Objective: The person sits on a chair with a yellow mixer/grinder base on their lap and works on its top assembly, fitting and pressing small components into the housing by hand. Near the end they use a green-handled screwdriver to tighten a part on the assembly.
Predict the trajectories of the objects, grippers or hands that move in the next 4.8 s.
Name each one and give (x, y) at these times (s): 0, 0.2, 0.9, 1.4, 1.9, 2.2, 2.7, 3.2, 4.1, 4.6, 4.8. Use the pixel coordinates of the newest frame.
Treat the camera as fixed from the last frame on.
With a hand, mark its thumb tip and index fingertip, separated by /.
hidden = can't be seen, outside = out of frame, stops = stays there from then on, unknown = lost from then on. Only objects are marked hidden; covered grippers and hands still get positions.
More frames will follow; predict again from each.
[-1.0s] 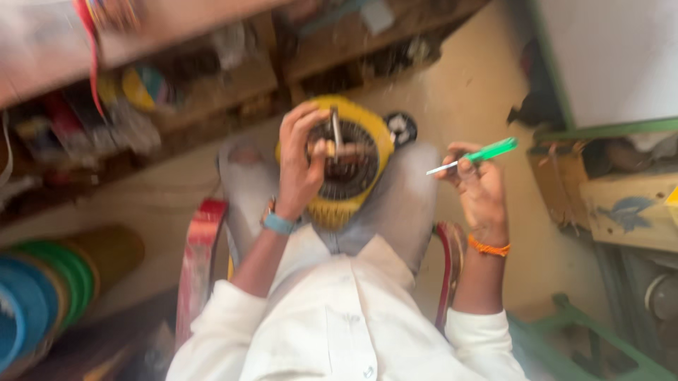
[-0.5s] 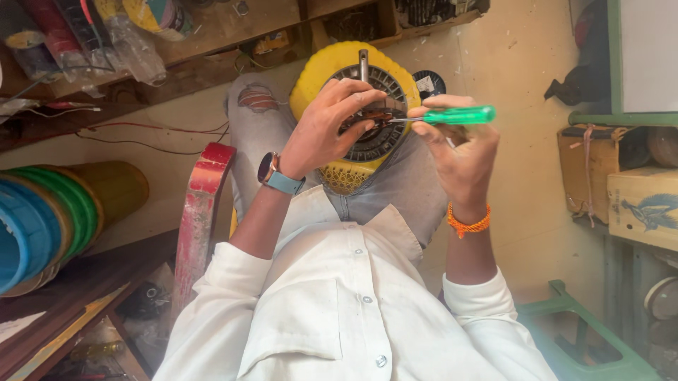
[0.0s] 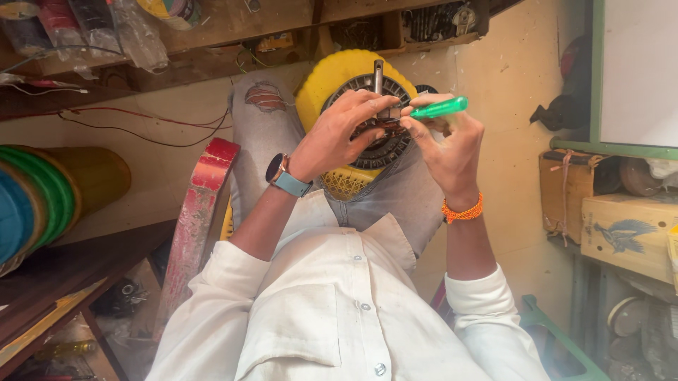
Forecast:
green-handled screwdriver: (430, 110) (421, 112) (469, 125) (439, 137) (429, 148) (417, 171) (434, 121) (435, 122) (435, 128) (453, 130) (453, 131)
left hand: (380, 136)/(394, 98) (381, 140)/(397, 102) (374, 129)/(381, 74) (372, 140)/(388, 98) (379, 143)/(393, 110) (382, 142)/(399, 118) (384, 134)/(397, 105) (387, 136)/(400, 109) (383, 137)/(395, 108) stops
right hand: (405, 117)/(415, 103) (398, 118)/(408, 104) (436, 124)/(454, 116) (413, 131)/(427, 127) (405, 139)/(421, 136) (398, 145)/(417, 147) (408, 119)/(422, 112) (407, 120)/(418, 113) (403, 123)/(420, 120) (425, 124)/(436, 118) (424, 127)/(438, 119)

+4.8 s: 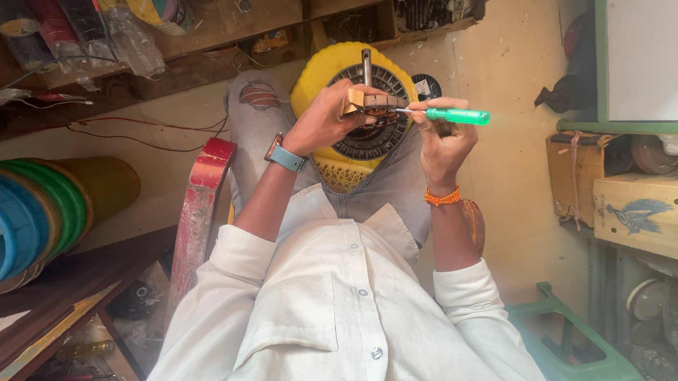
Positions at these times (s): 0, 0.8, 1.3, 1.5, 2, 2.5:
green-handled screwdriver: (446, 114) (447, 123) (420, 150) (425, 134) outside hidden
copper-wound motor stator with wooden wedge: (379, 106) (388, 110) (391, 111) (387, 107) (369, 103) (353, 118)
left hand: (374, 123)/(385, 94) (378, 127)/(389, 97) (377, 127)/(389, 99) (383, 126)/(390, 97) (338, 109)/(315, 52) (292, 91)/(294, 84)
right hand: (416, 113)/(430, 104) (417, 116)/(431, 111) (399, 131)/(413, 128) (403, 123)/(411, 114) outside (468, 150)/(466, 145)

